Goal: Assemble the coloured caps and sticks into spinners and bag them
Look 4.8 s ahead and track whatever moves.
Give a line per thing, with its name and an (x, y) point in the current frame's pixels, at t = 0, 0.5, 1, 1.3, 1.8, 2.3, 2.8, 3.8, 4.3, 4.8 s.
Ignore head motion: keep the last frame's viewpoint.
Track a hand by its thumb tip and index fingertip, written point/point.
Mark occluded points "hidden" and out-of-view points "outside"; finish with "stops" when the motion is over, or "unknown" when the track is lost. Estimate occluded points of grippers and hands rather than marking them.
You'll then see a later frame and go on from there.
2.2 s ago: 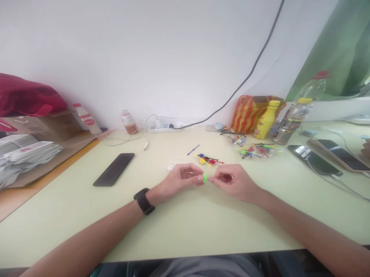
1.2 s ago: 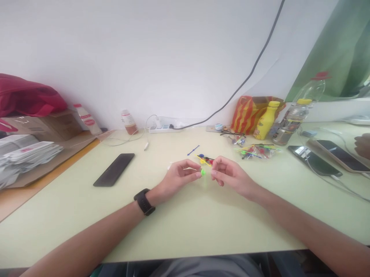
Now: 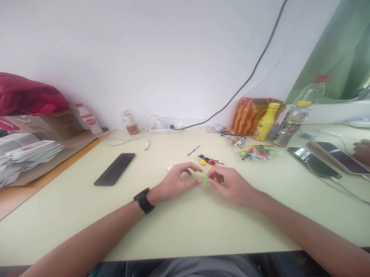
green spinner: (205, 178) (207, 175) (209, 170) (208, 170) (208, 170) (214, 175) (214, 164) (211, 164) stops
white cap: (170, 168) hidden hidden hidden hidden hidden hidden hidden hidden (189, 175)
white stick: hidden (183, 163) (187, 166) (189, 164) (188, 165) (199, 176) (204, 184) (207, 180) (203, 176) (211, 161)
left hand: (202, 179)/(202, 173) (177, 165)/(181, 161) (188, 170)/(190, 167) (184, 166)/(183, 170) (181, 168)/(177, 173) (189, 172)/(186, 179) (195, 177)/(196, 180) (201, 189)/(196, 192) (199, 171)/(199, 181) (190, 170)/(194, 171)
right hand: (210, 182)/(211, 184) (209, 175)/(210, 178) (210, 170)/(209, 171) (212, 169)/(211, 168) (212, 170)/(211, 169) (208, 178)/(205, 176) (214, 184)/(207, 186) (213, 168)/(207, 171) (211, 171)/(211, 173) (216, 163)/(213, 161)

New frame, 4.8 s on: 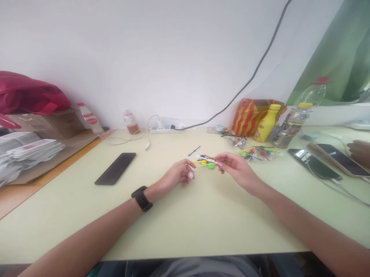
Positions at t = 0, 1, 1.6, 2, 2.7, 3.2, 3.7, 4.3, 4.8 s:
white cap: (191, 175) (204, 176) (206, 178) (204, 173) (206, 175) (205, 174) (205, 175) (206, 177) (208, 183)
white stick: (213, 161) (207, 177) (203, 184) (206, 179) (208, 179) (207, 179) (207, 179) (208, 179) (210, 184)
left hand: (191, 170)/(196, 171) (203, 181)/(205, 176) (207, 183)/(208, 182) (204, 178)/(205, 172) (206, 179)/(206, 174) (206, 179)/(205, 174) (205, 178)/(204, 174) (207, 181)/(207, 177) (207, 184)/(209, 176)
right hand: (217, 163)/(215, 161) (213, 179)/(207, 176) (213, 176)/(208, 175) (217, 173)/(211, 162) (210, 178)/(214, 176) (213, 177)/(214, 155) (215, 172)/(228, 188) (207, 180)/(214, 188) (213, 188)/(223, 192)

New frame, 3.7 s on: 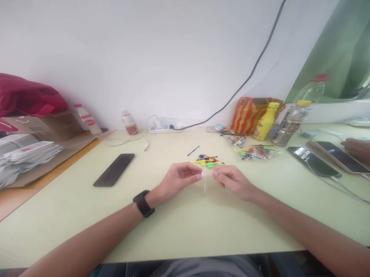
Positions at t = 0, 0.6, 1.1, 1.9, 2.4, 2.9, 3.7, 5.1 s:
white cap: (203, 175) (205, 177) (207, 183) (207, 189) (204, 173) (205, 162) stops
white stick: (205, 179) (207, 179) (208, 184) (206, 187) (205, 172) (204, 171) (204, 171) hidden
blue stick: (193, 151) (193, 151) (193, 151) (193, 151) (193, 151) (193, 150) (181, 167) (191, 160)
blue cap: (201, 156) (201, 156) (201, 156) (201, 156) (201, 156) (201, 156) (201, 156) (201, 172)
left hand: (203, 178)/(203, 174) (205, 182)/(206, 177) (206, 184)/(207, 176) (209, 192)/(204, 192) (204, 178)/(205, 171) (191, 169)/(194, 159) (182, 167)/(180, 170) (190, 163)/(189, 162)
right hand: (213, 172)/(226, 188) (205, 180)/(213, 188) (212, 188)/(221, 191) (208, 191)/(210, 193) (207, 174)/(207, 177) (212, 190)/(211, 179) (208, 160)/(207, 161) (202, 174)/(200, 172)

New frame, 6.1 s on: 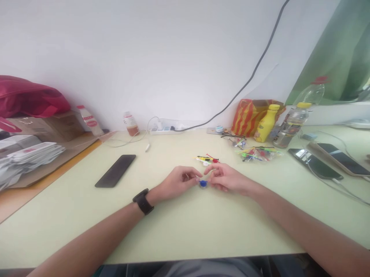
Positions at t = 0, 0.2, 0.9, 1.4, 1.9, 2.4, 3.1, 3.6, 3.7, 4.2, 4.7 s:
blue stick: (202, 181) (202, 181) (203, 181) (197, 179) (201, 175) (201, 168) (202, 170) stops
blue cap: (203, 184) (203, 184) (204, 184) (202, 178) (200, 173) (199, 167) stops
left hand: (202, 180)/(203, 180) (203, 180)/(203, 182) (207, 182)/(204, 178) (196, 165)/(203, 174) (201, 172)/(205, 171) (198, 169)/(201, 166) stops
right hand: (209, 183)/(205, 176) (210, 183)/(206, 176) (205, 183)/(206, 179) (206, 179)/(210, 184) (209, 169)/(204, 166) (209, 170)/(216, 182) (207, 169)/(206, 169) (209, 172)/(205, 160) (209, 174)/(207, 159) (210, 174)/(206, 160) (207, 172)/(215, 181)

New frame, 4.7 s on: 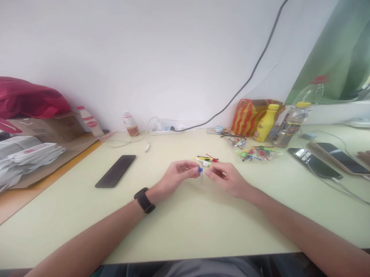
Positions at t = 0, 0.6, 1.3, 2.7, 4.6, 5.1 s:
blue stick: (202, 171) (205, 171) (207, 180) (199, 173) stops
blue cap: (200, 169) (203, 171) (206, 183) (203, 173) stops
small clear plastic bag: hidden hidden hidden hidden (203, 138) (219, 137)
left hand: (199, 171)/(201, 169) (202, 177)/(203, 173) (206, 187)/(206, 180) (201, 175)/(201, 167) unknown
right hand: (206, 172)/(215, 181) (206, 176)/(204, 173) (206, 186)/(206, 184) (205, 169)/(205, 156) (197, 141)/(197, 137) (231, 144)/(226, 143)

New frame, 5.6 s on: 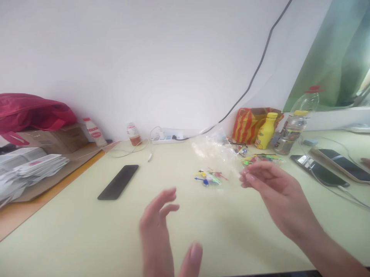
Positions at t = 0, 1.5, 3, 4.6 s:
small clear plastic bag: (215, 155) (215, 179) (204, 180) (181, 170)
right hand: (248, 177)/(247, 171) (245, 170)/(228, 174) (233, 170)/(205, 171) unknown

